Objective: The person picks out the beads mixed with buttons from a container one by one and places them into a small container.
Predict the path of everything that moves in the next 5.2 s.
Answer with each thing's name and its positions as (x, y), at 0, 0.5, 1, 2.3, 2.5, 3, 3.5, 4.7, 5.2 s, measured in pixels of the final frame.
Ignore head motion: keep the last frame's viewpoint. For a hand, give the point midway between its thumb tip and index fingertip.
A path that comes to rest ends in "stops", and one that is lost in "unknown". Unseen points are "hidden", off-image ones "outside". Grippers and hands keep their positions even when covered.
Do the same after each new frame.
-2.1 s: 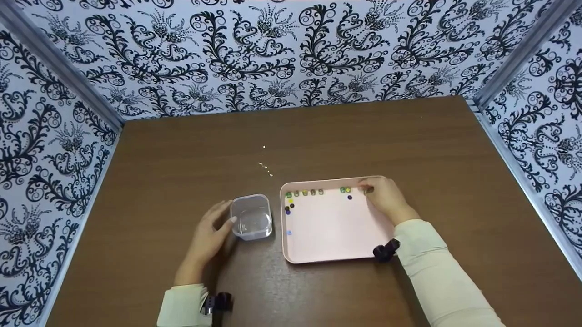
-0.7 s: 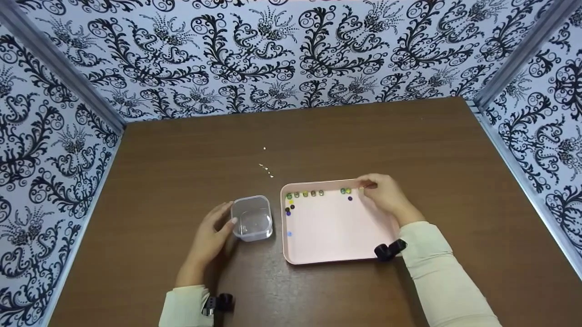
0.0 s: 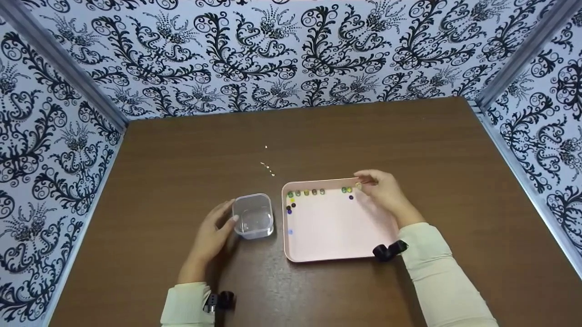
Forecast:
translucent yellow-green bead: (358, 185) (355, 183) (348, 185) (313, 188) (308, 188) (296, 190) (284, 194) (262, 205) (257, 206)
right hand: (359, 184) (356, 181) (350, 182) (315, 188) (310, 188) (297, 190) (284, 193) (261, 205) (255, 207)

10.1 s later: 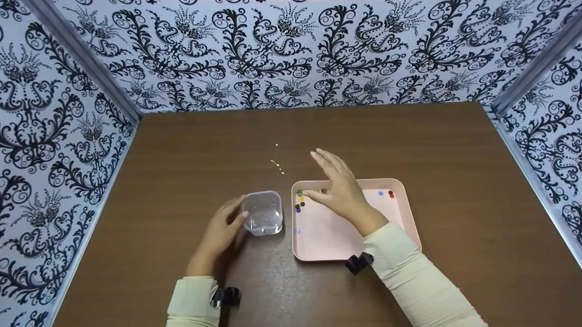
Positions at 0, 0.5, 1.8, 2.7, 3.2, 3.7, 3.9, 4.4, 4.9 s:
right hand: (309, 174) (322, 171) (345, 168) (355, 171) (357, 175) (359, 180) (360, 182) (361, 186) (361, 189)

